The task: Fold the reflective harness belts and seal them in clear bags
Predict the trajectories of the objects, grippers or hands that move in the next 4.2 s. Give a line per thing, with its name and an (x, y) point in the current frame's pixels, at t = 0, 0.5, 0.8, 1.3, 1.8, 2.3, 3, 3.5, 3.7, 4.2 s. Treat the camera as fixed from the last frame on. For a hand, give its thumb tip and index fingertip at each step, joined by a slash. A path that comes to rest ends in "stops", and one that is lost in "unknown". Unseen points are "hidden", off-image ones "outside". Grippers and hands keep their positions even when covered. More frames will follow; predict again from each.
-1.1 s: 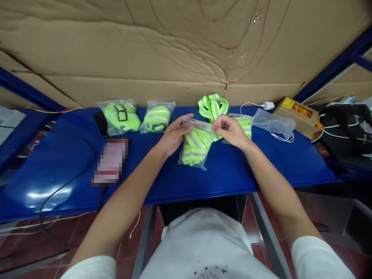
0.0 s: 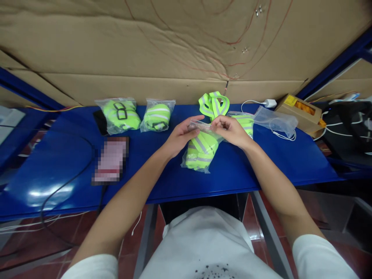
bagged neon reflective belt: (201, 147) (200, 148) (202, 151) (201, 157) (202, 142) (177, 108) stops
neon reflective harness belt: (214, 105) (214, 105) (214, 105) (214, 105) (214, 105) (216, 116) (212, 119) (202, 120) stops
left hand: (203, 131)/(204, 117) (199, 122)/(201, 126) (202, 126)/(203, 127) (204, 130)/(204, 134) (204, 146)/(202, 121) (184, 110)/(167, 83) (198, 132)/(201, 128) (196, 140)/(194, 128) (193, 138)/(194, 129) (191, 133)/(196, 127)
right hand: (211, 129)/(213, 129) (209, 129)/(210, 129) (208, 129)/(209, 130) (203, 134)/(207, 135) (218, 115)/(216, 121) (222, 123)/(214, 118) (214, 138)/(201, 137) (208, 141)/(194, 125) (204, 142)/(196, 125) (202, 132)/(203, 118)

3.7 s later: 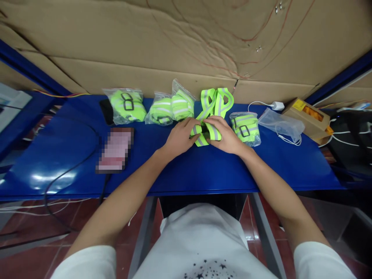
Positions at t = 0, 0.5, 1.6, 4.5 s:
neon reflective harness belt: (210, 117) (211, 118) (209, 124) (209, 146)
left hand: (199, 134)/(200, 125) (198, 129)/(203, 123) (192, 116)/(200, 111) (11, 29)/(62, 29)
right hand: (209, 139)/(203, 121) (209, 129)/(210, 115) (224, 130)/(216, 133) (318, 111)/(326, 93)

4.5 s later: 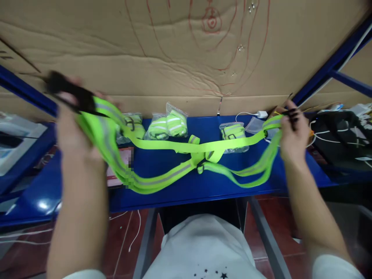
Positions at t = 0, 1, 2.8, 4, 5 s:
neon reflective harness belt: (195, 155) (196, 160) (200, 135) (197, 135) (199, 138)
left hand: (63, 96)/(87, 86) (201, 149)/(200, 141) (201, 106)/(190, 80) (207, 115)/(206, 103) (211, 126)/(209, 117)
right hand: (285, 117)/(288, 103) (214, 143)/(201, 130) (197, 102)/(195, 100) unknown

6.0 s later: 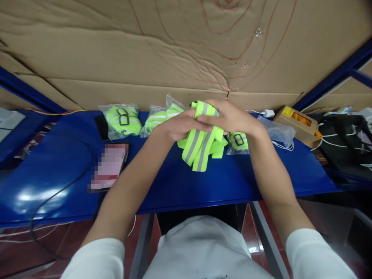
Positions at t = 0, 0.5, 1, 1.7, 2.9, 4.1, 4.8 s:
neon reflective harness belt: (203, 136) (212, 119) (207, 134) (191, 120) (209, 112) (214, 113) (208, 120)
left hand: (214, 132)/(220, 123) (222, 138)/(230, 131) (224, 136)/(229, 131) (198, 109)/(200, 107) (221, 127)/(221, 114) (226, 130)/(225, 123) (220, 129)/(221, 130)
right hand: (197, 120)/(201, 118) (210, 93)/(216, 102) (206, 118)/(207, 120) (208, 129)/(203, 119) unknown

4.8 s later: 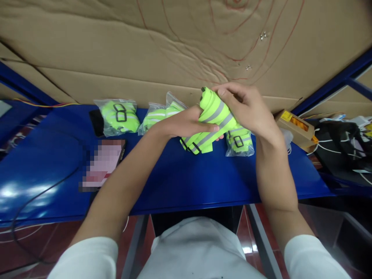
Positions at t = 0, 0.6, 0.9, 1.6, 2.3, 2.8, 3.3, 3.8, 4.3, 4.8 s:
neon reflective harness belt: (211, 120) (214, 113) (213, 114) (207, 126) (222, 115) (219, 113) (210, 109) (210, 97) (216, 122) (188, 127)
left hand: (223, 130)/(224, 131) (210, 142)/(217, 132) (219, 138)/(225, 126) (221, 131)/(215, 124) (225, 137)/(223, 136) (231, 128)/(229, 121) (218, 124)/(220, 122) (214, 105)/(193, 86) (218, 128)/(220, 123) (201, 127)/(198, 127)
right hand: (217, 89)/(210, 99) (210, 94)/(217, 99) (218, 83)/(213, 94) (199, 114)/(197, 102) (219, 89)/(225, 107) (226, 74)/(225, 96) (201, 104)/(204, 101) (214, 83)/(205, 92) (214, 122)/(215, 115) (188, 146)/(189, 121)

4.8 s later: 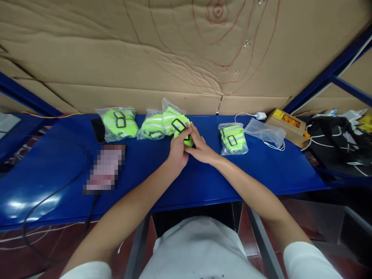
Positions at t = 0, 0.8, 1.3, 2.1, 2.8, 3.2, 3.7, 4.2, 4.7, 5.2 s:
neon reflective harness belt: (183, 129) (192, 137) (198, 144) (197, 146) (191, 137) (188, 133) (189, 132) (197, 132) (191, 132) (184, 126)
clear plastic zip bag: (266, 132) (271, 133) (212, 118) (207, 119) (199, 114) (193, 105) (195, 104) (199, 97) (170, 115) (173, 120)
left hand: (194, 128)/(192, 128) (198, 141)/(195, 130) (202, 150)/(201, 141) (200, 148)/(199, 137) (195, 138)/(191, 134) (190, 136)/(182, 130) (190, 134)/(182, 126) (188, 133)/(185, 119) (192, 130)/(196, 129) (200, 138)/(203, 134)
right hand: (183, 147)/(184, 124) (248, 125)/(258, 124) (211, 138)/(205, 132) (208, 132)/(203, 132) (204, 141)/(194, 137) (205, 138)/(200, 138) (194, 137)/(189, 133) (197, 137)/(196, 131) (195, 137)/(204, 133) (200, 137)/(205, 127)

